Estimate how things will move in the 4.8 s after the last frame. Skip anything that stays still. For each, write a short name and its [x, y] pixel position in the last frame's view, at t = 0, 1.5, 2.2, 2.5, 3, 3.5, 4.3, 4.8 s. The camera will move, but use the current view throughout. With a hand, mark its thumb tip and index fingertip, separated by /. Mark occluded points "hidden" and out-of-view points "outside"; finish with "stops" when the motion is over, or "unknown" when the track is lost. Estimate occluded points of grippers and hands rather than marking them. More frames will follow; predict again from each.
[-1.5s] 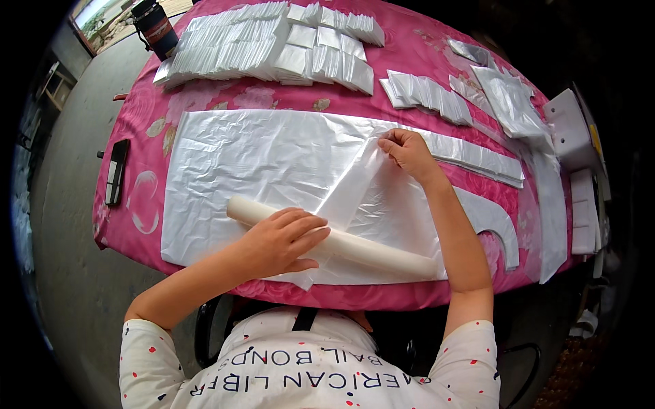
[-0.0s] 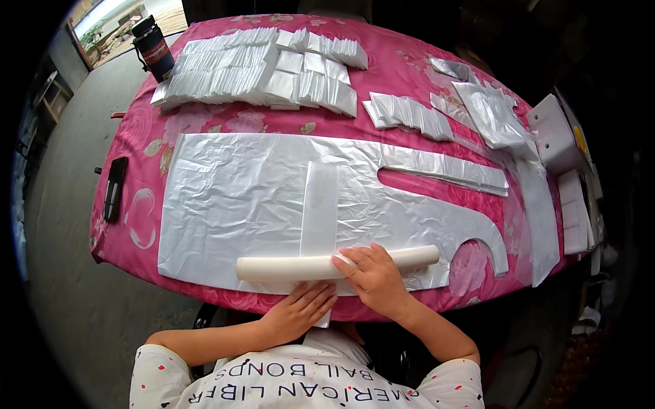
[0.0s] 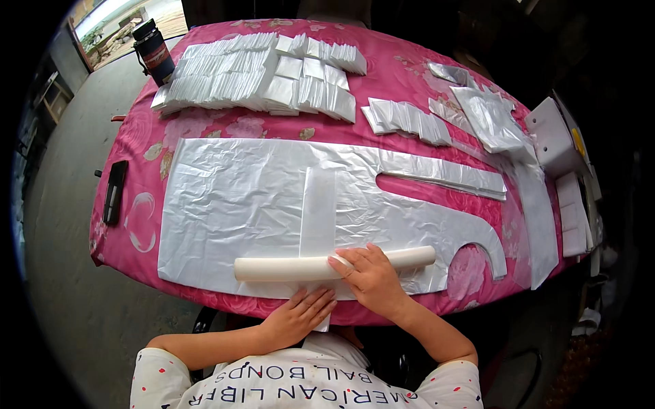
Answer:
cream plastic tube: [336, 267] [343, 186] stops
narrow folded plastic bag: [317, 243] [322, 227] [321, 223] [324, 228] [315, 272] [307, 244] [319, 243] hidden
left hand: [313, 321]/[331, 301] [312, 281]/[302, 233] [310, 272]/[315, 233] [305, 257]/[317, 234] [297, 305]/[312, 279] [299, 263]/[283, 228] [337, 279]/[312, 223] [272, 326]/[278, 314]
right hand: [349, 276]/[333, 256] [331, 251]/[334, 256] [336, 255]/[324, 230] [344, 244]/[328, 228] [333, 287]/[321, 278] [323, 249]/[331, 260] [332, 262]/[346, 259] [280, 258]/[285, 222]

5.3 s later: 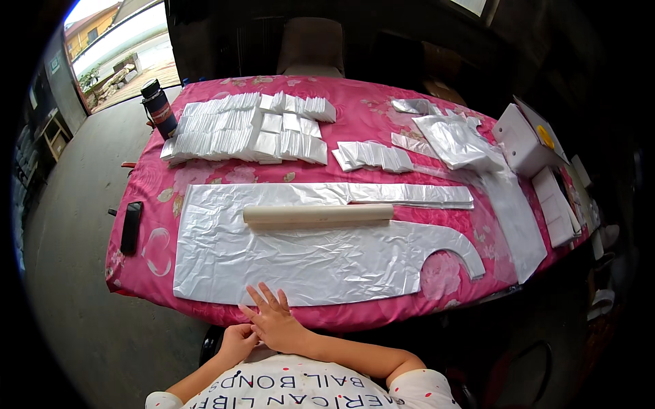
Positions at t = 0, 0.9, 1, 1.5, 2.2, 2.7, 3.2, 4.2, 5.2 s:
small bunch of folded plastic bags: [372, 156] [373, 163] [371, 163] [355, 152] [332, 259] [346, 241] [336, 126] [318, 127] [321, 127]
left hand: [260, 329]/[263, 333] [352, 152]/[341, 162] [361, 148]/[346, 159] [360, 158]/[357, 158] [339, 287]/[316, 224] [345, 246]/[343, 230] [343, 120]/[334, 125] [316, 111]/[299, 112] [293, 268]/[291, 238]
right hand: [253, 327]/[249, 305] [400, 160]/[406, 161] [392, 157]/[399, 158] [363, 158]/[369, 152] [323, 278]/[342, 229] [337, 261]/[337, 243] [334, 148]/[349, 116] [318, 143]/[338, 124] [429, 391]/[441, 399]

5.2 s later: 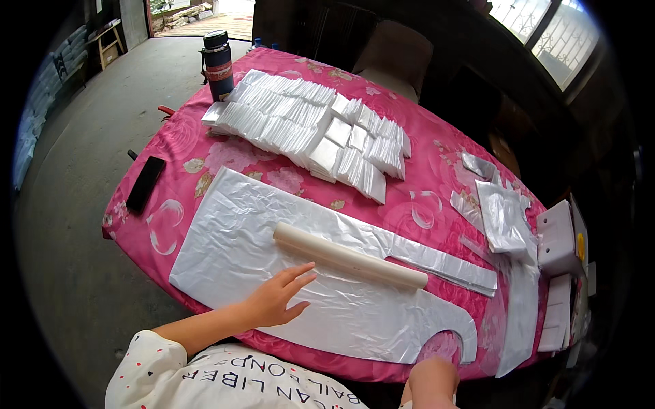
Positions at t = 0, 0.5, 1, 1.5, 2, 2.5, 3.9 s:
cream plastic tube: [350, 260] [350, 260] [350, 260] [363, 256] [344, 277] [341, 307] [360, 310]
left hand: [306, 305]/[317, 277] [292, 357]/[305, 333] [269, 357]/[276, 333] [289, 340]/[304, 316] [336, 324]/[343, 286] [350, 326]/[361, 294] [223, 250]/[222, 255]

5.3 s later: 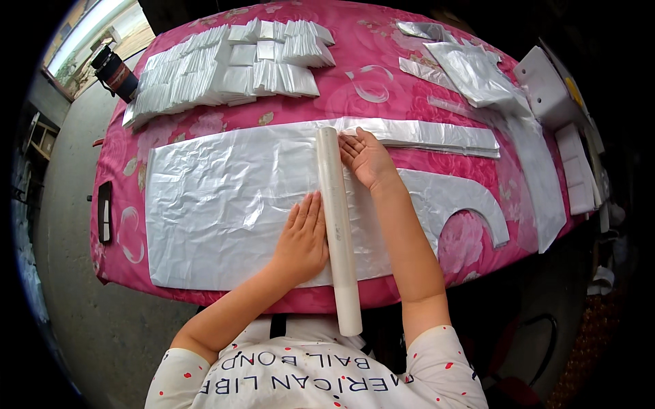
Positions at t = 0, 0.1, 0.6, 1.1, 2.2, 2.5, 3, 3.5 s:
cream plastic tube: [338, 227] [338, 227] [338, 228] [348, 226] [245, 232] [204, 240] [164, 233] [205, 216]
translucent plastic bag with handles: [287, 204] [287, 204] [287, 202] [286, 198] [252, 199] [227, 211] [184, 213] [239, 179]
left hand: [325, 235]/[321, 202] [325, 234]/[321, 202] [324, 234]/[319, 201] [332, 232]/[328, 200] [183, 209]/[193, 197] [163, 288]/[168, 278] [203, 312]/[178, 291] [216, 316]/[236, 286]
right hand: [360, 129]/[349, 132] [383, 122]/[373, 119] [456, 61]/[438, 39] [177, 229]/[179, 194] [218, 312]/[194, 275] [224, 261]/[206, 230] [154, 241]/[144, 208] [178, 209]/[196, 180]

